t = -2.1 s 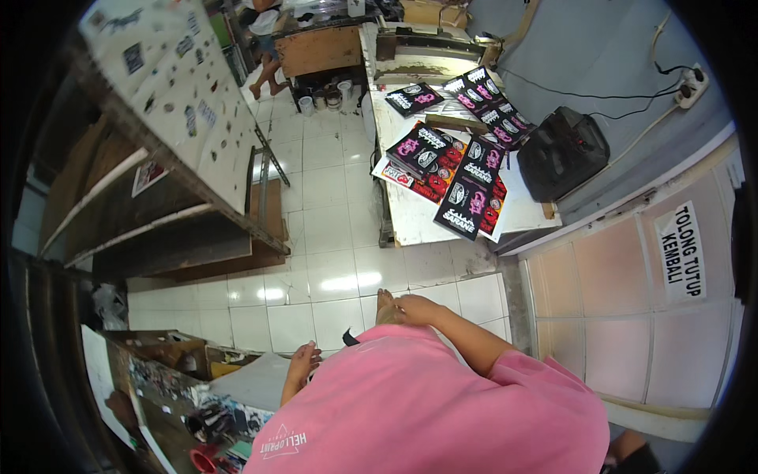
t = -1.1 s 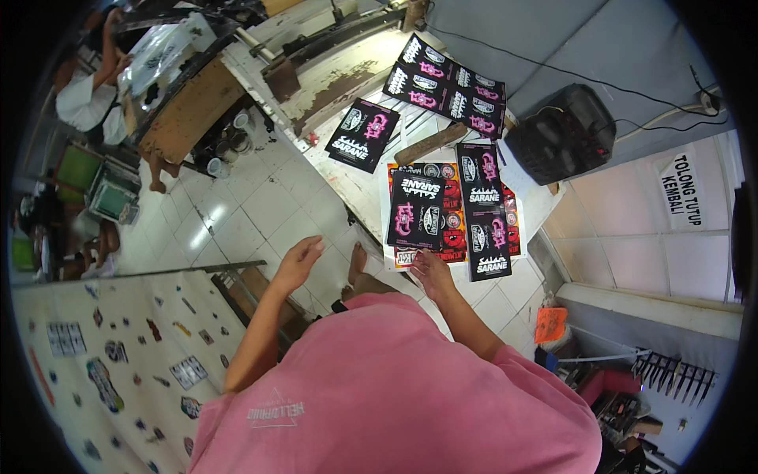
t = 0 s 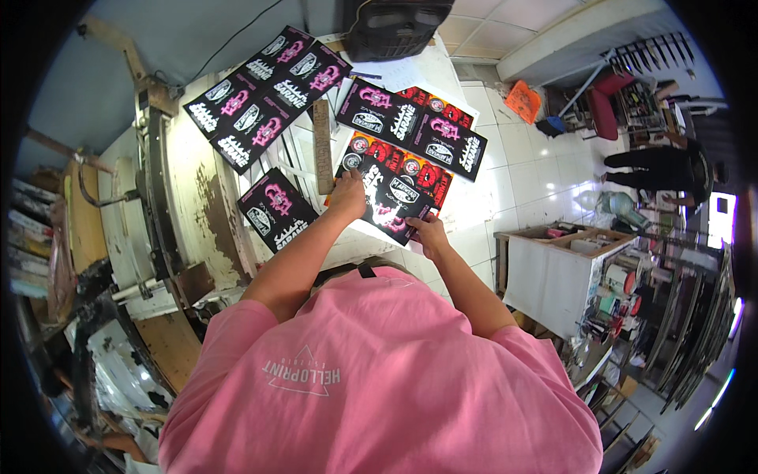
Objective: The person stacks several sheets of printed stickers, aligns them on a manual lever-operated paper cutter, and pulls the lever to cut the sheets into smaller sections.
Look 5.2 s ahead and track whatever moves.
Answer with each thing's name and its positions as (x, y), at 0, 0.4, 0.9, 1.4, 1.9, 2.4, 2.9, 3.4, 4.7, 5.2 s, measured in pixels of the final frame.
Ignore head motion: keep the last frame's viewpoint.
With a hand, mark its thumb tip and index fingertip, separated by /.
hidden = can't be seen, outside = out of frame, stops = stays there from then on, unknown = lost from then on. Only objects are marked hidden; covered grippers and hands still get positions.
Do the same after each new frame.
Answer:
short stack of black sticker sheets: (392, 201) (388, 201) (388, 202) (406, 197) (403, 202) (402, 199) (399, 200) (396, 201) (415, 190) (384, 202)
left hand: (356, 195)/(352, 173) (354, 192)/(349, 171) (357, 194)/(346, 173) (378, 202)/(374, 184) (373, 210)/(374, 191) (374, 207)/(375, 189) (373, 211)/(373, 191) (368, 212)/(370, 195) (381, 204)/(377, 184) (357, 235)/(346, 206)
right hand: (407, 220)/(410, 214) (400, 215)/(403, 210) (407, 214)/(411, 199) (429, 209)/(436, 187) (421, 216)/(430, 203) (419, 213)/(426, 199) (417, 213)/(426, 199) (417, 211)/(424, 199) (444, 205)/(439, 190) (433, 195)/(414, 170)

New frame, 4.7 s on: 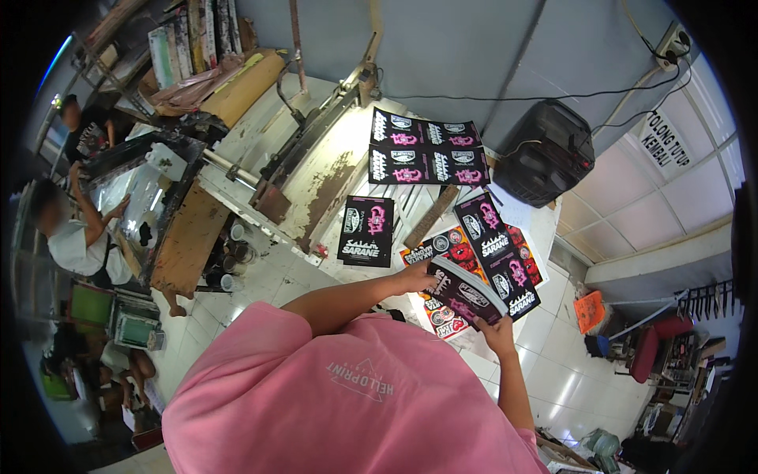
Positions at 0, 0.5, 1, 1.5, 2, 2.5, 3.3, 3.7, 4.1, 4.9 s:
short stack of black sticker sheets: (465, 294) (443, 275) (401, 252) (307, 207) (259, 176) (227, 137) (363, 209) (485, 235) (536, 232) (531, 231)
left hand: (436, 284)/(445, 270) (412, 276)/(419, 258) (371, 260)/(382, 241) (283, 223)/(295, 203) (243, 197)/(252, 183) (208, 159)/(212, 152) (341, 223)/(346, 215) (380, 231)/(384, 239) (357, 247)/(357, 258) (439, 243)/(439, 230)
right hand: (476, 321)/(482, 308) (479, 298)/(478, 274) (455, 274)/(447, 249) (367, 220)/(365, 202) (332, 176)/(338, 183) (354, 243)/(354, 243) (372, 232)/(383, 228) (482, 254)/(492, 251) (530, 242)/(538, 245) (543, 265)/(538, 275)

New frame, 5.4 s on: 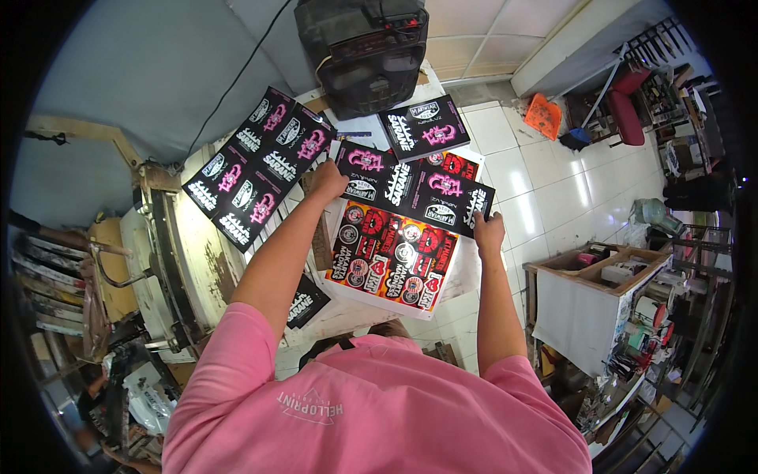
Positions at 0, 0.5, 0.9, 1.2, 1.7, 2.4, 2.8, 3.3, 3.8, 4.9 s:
long stack of black sticker sheets: (413, 188) (412, 188) (411, 189) (415, 189) (428, 227) (426, 255) (425, 255) (421, 255) (416, 252) (256, 261)
left hand: (342, 178)/(331, 169) (345, 178)/(334, 169) (342, 166)/(332, 158) (352, 159)/(339, 153) (347, 217)/(344, 208) (343, 255)/(342, 242) (348, 242)/(347, 234) (349, 242)/(350, 234) (353, 243)/(353, 233) (217, 319)/(211, 303)
right hand: (474, 212)/(490, 215) (474, 214)/(490, 217) (478, 205)/(490, 207) (474, 204)/(476, 204) (485, 255)/(492, 247) (473, 279)/(480, 273) (479, 276)/(486, 267) (479, 273)/(484, 265) (482, 270)/(486, 255) (336, 239)/(330, 224)

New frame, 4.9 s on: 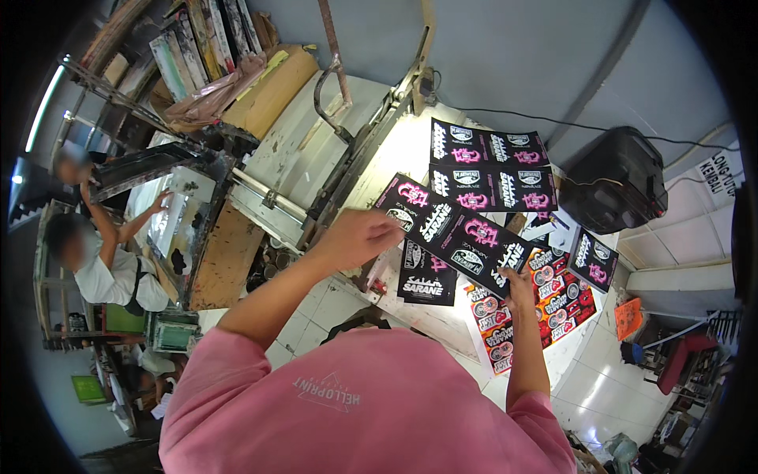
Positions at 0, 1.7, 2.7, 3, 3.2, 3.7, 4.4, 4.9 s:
long stack of black sticker sheets: (450, 231) (375, 180) (377, 180) (375, 180) stops
left hand: (396, 237)/(397, 220) (311, 165)/(301, 153) (339, 164)/(339, 144) (337, 165)/(338, 144) (330, 177)/(346, 142) (317, 175)/(340, 153) stops
right hand: (500, 272)/(503, 259) (420, 204)/(429, 197) (435, 190)/(429, 197) (441, 189)/(439, 199) (440, 190)/(433, 195) stops

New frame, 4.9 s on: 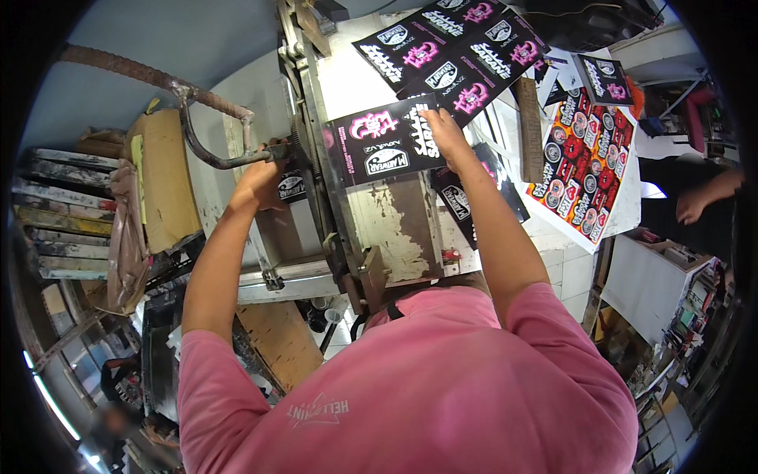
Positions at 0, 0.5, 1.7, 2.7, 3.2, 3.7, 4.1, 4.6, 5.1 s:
paper cutter lever with black grip: (144, 73) (144, 73) (144, 73) (144, 73) (113, 147) (99, 212) (220, 339) (259, 333) (294, 312)
right hand: (422, 112)/(417, 117) (445, 93)/(416, 110) (415, 128)/(417, 124) (411, 145)/(416, 133) stops

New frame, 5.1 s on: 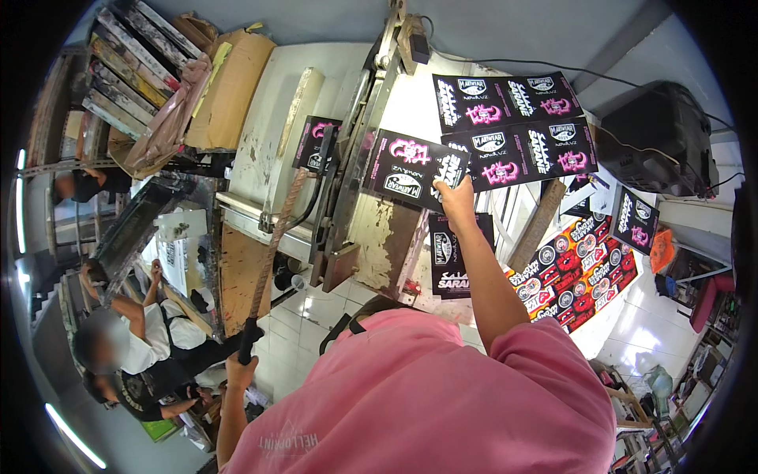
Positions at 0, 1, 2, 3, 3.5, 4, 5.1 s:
paper cutter lever with black grip: (270, 255) (303, 251) (300, 248) (283, 254) (277, 256) (244, 256) (281, 249)
left hand: (254, 358)/(250, 360) (289, 338)/(282, 341) (289, 339)/(281, 343) (268, 354)/(259, 358) (259, 359)/(250, 364) (203, 380)/(196, 381) (270, 353)/(257, 359)

